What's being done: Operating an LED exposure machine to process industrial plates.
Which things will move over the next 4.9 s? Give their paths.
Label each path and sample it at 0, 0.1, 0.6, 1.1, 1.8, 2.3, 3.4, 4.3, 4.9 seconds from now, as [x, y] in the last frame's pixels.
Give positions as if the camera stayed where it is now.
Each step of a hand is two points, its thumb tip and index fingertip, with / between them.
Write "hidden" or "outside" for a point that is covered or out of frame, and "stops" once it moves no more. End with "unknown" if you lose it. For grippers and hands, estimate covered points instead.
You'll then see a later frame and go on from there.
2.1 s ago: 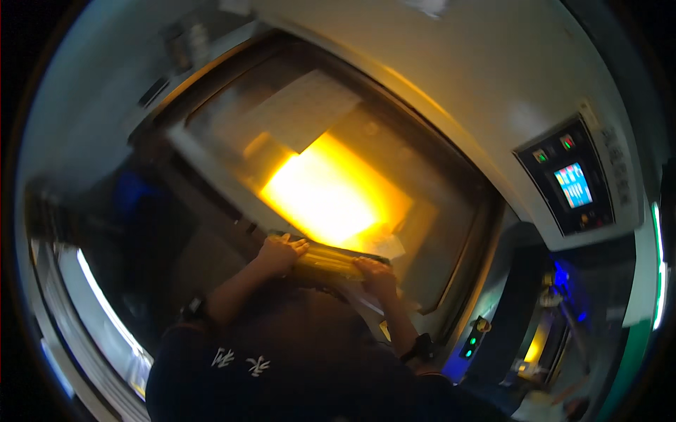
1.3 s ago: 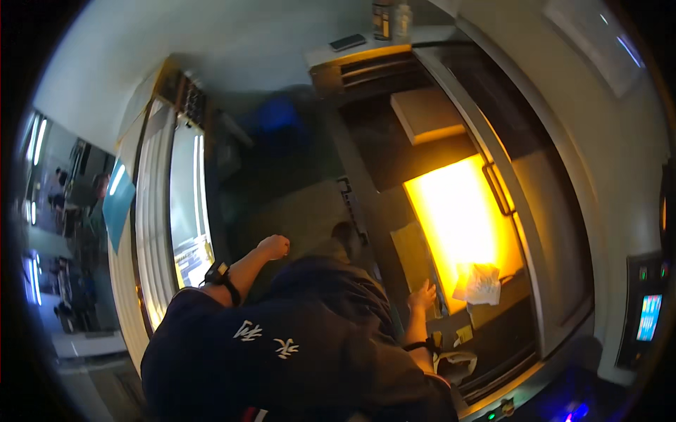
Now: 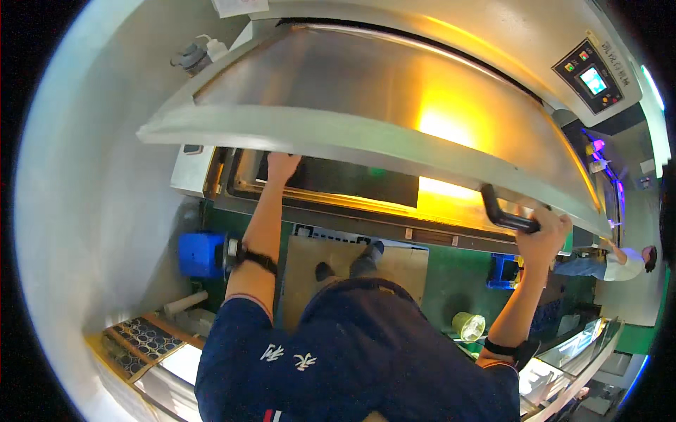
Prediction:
dark plate with light edges: [327, 174] [332, 169] [338, 118] [348, 103] [440, 289] [309, 398] outside stops
teal plate: hidden hidden hidden hidden hidden outside [413, 409] [466, 160] [474, 136]
exposure frame lid with black handle: [380, 100] [387, 96] [393, 48] [396, 34] [503, 57] stops
left hand: [302, 150]/[295, 140] [295, 141]/[287, 130] [284, 139]/[278, 142] [294, 123]/[294, 127] [355, 248]/[373, 247] outside [428, 347]/[436, 346] [368, 192]/[369, 167] [408, 250]/[388, 233]
right hand: [521, 220]/[530, 218] [538, 202]/[546, 209] [591, 137]/[599, 135] [597, 140]/[620, 143] [395, 352]/[391, 337] [279, 391]/[283, 382] [362, 407]/[361, 398] [489, 202]/[498, 199] [468, 177]/[477, 157]

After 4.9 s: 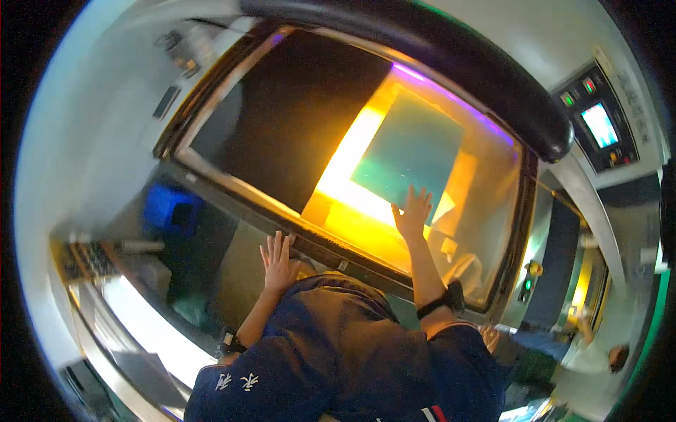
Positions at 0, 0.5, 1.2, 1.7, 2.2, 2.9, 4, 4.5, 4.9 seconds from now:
yellow squeegee: hidden hidden hidden hidden hidden hidden [372, 275] [338, 334] [385, 279]
exposure frame lid with black handle: [412, 37] [350, 34] [362, 157] [385, 160] [385, 161] [373, 167] [379, 162] stops
left hand: [298, 260]/[282, 237] [274, 259]/[271, 237] [288, 240]/[287, 254] [277, 248]/[278, 260] [271, 249]/[278, 260] [274, 257]/[280, 268] [232, 318]/[232, 313] [296, 318]/[304, 302] [332, 267]/[352, 250]
right hand: [390, 201]/[407, 181] [471, 65]/[503, 40] [325, 303]/[327, 281] [552, 243]/[563, 230] [577, 137]/[591, 125] [486, 232]/[488, 224] [370, 282]/[380, 276] [375, 362]/[371, 351] [432, 315]/[427, 302]

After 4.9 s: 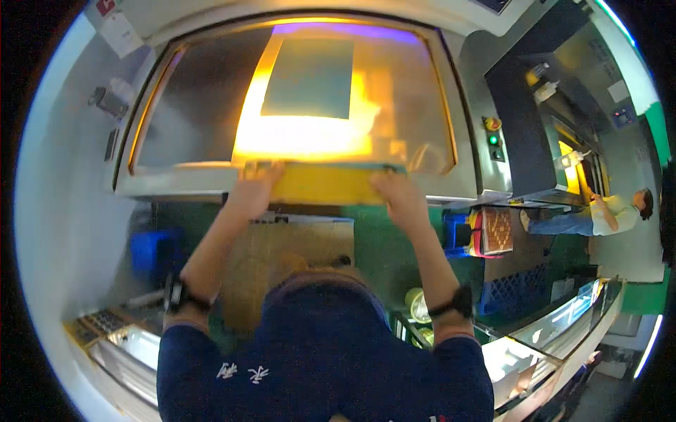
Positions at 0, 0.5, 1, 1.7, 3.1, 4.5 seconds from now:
yellow squeegee: [325, 184] [318, 108] [309, 37] [312, 158] [345, 49] [340, 167]
left hand: [272, 192]/[284, 170] [260, 111]/[277, 101] [279, 42]/[290, 33] [257, 170]/[278, 150] [303, 51]/[315, 42] [275, 179]/[295, 156]
right hand: [390, 199]/[377, 186] [354, 117]/[343, 106] [354, 44]/[340, 33] [358, 164]/[344, 147] [375, 58]/[363, 48] [469, 169]/[494, 160]

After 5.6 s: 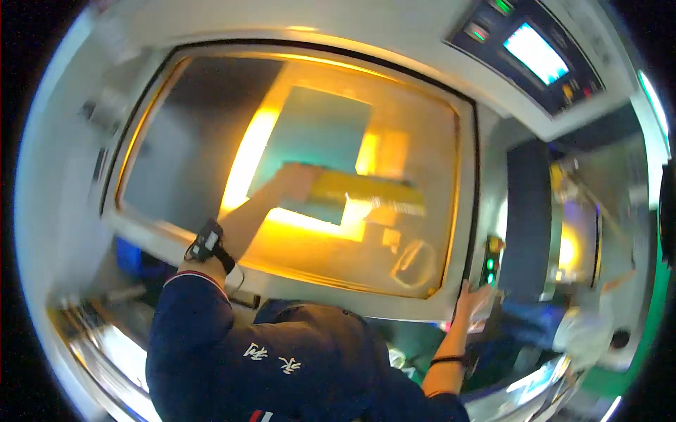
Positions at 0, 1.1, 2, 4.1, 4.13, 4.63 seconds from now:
yellow squeegee: [357, 191] [295, 251] [288, 253] hidden hidden hidden
white plate with printed pattern: hidden hidden [215, 109] [192, 173] [191, 173] [217, 327]
exposure frame lid with black handle: hidden [317, 91] [261, 146] [166, 140] [168, 141] [156, 117]
left hand: [309, 189]/[319, 174] [239, 354]/[241, 352] [161, 301]/[164, 303] [184, 174]/[189, 166] [182, 172]/[187, 164] [177, 274]/[186, 274]
right hand: [465, 279]/[491, 277] [336, 259]/[328, 250] [265, 250]/[275, 241] [167, 228]/[141, 222] [181, 241]/[148, 237] [213, 348]/[220, 340]

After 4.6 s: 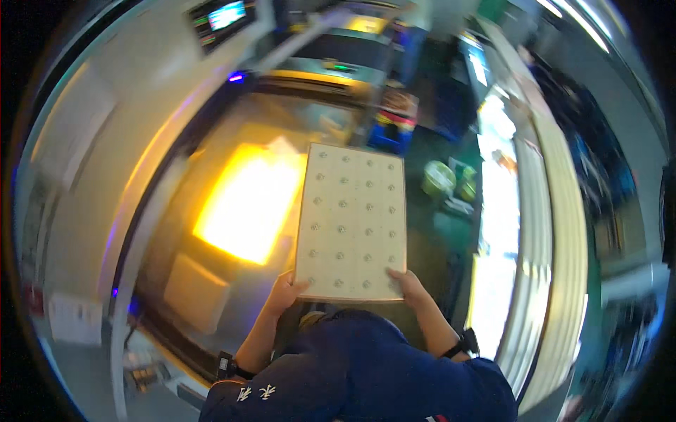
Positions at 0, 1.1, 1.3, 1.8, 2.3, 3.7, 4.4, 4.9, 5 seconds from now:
white plate with printed pattern: [352, 224] [504, 348] [504, 348] hidden hidden hidden hidden hidden hidden
left hand: [306, 281]/[309, 274] [422, 335]/[424, 330] [415, 332]/[416, 325] [417, 288]/[423, 283] [376, 298]/[382, 290] [351, 308]/[352, 306] [369, 313]/[362, 312] [412, 327]/[410, 320] [403, 341]/[400, 336]
right hand: [392, 267]/[386, 265] [468, 353]/[455, 349] [462, 341]/[442, 335] [440, 293]/[417, 269] [394, 269]/[391, 293] [332, 295]/[335, 295] [405, 310]/[404, 320] [424, 302]/[420, 320] [400, 314]/[410, 328]

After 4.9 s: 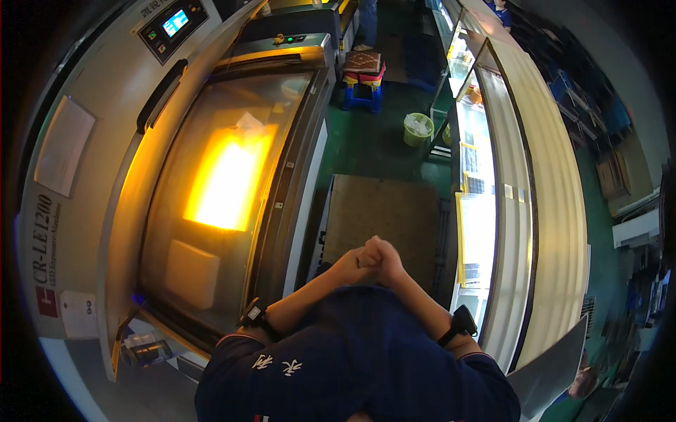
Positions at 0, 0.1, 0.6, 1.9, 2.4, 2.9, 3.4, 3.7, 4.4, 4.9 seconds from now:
exposure frame lid with black handle: [135, 174] [135, 174] [135, 174] [135, 174] [135, 174] [135, 174] [135, 174] [135, 174] [154, 109] [133, 182]
left hand: [377, 269]/[375, 263] [372, 288]/[370, 282] [365, 300]/[361, 292] [305, 219]/[306, 221] [290, 148]/[292, 149] [221, 135]/[224, 136] [199, 148]/[202, 145] [205, 163]/[206, 166] [282, 166]/[283, 168] [379, 258]/[385, 266]
right hand: [376, 237]/[378, 258] [354, 253]/[369, 268] [331, 281]/[355, 288] [287, 188]/[294, 193] [354, 130]/[359, 137] [301, 126]/[306, 132] [268, 125]/[272, 129] [241, 136]/[247, 140] [211, 61]/[203, 58] [160, 88]/[153, 89]

